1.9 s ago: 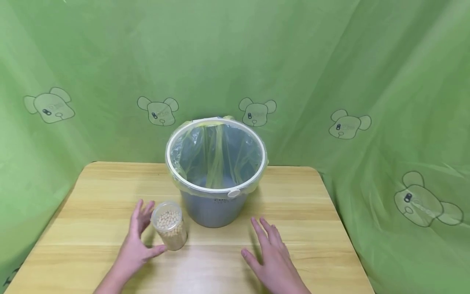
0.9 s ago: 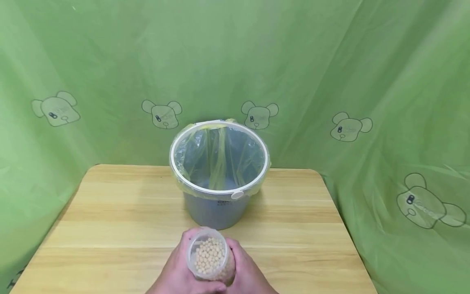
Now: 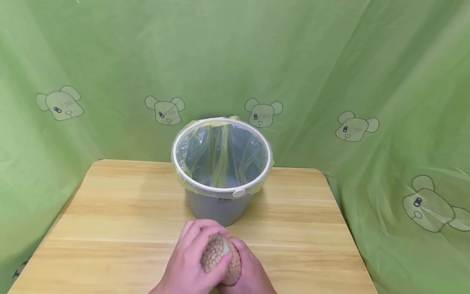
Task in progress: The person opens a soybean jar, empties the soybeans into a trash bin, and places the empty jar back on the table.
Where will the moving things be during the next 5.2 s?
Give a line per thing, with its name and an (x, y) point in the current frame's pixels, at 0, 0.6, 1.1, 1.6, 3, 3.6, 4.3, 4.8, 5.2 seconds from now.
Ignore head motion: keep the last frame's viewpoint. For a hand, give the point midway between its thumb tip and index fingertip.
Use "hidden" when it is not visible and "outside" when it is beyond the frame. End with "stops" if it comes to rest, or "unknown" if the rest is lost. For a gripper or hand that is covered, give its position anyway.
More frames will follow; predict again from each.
clear plastic soybean jar: (224, 262) (224, 262) (228, 259) (226, 254) (253, 246) (279, 229) (292, 165) (285, 159) (284, 155)
clear round jar lid: (213, 254) (212, 249) (213, 248) (199, 223) (163, 253) stops
left hand: (242, 242) (245, 234) (240, 244) (213, 208) (177, 214) (209, 162) (210, 162) unknown
right hand: (230, 258) (228, 257) (237, 255) (237, 255) (258, 247) (284, 229) (308, 170) (306, 158) (305, 154)

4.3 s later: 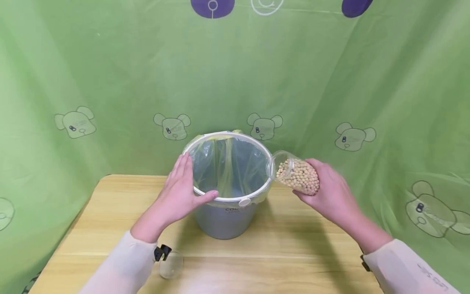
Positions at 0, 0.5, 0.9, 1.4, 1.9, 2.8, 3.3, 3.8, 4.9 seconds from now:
clear plastic soybean jar: (295, 173) (288, 167) (287, 164) (287, 162) stops
right hand: (310, 178) (308, 167) (306, 163) (308, 160) (308, 158) (306, 159) stops

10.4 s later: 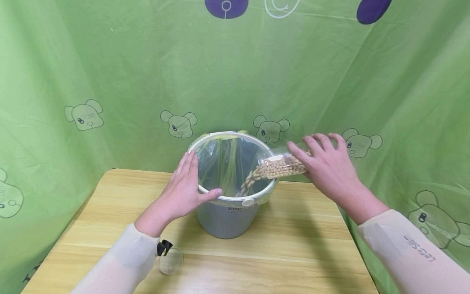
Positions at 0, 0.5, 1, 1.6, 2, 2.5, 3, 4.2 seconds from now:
right hand: (305, 158) (305, 156) (305, 155) (306, 153) (307, 155) (307, 153) (308, 150) (307, 148)

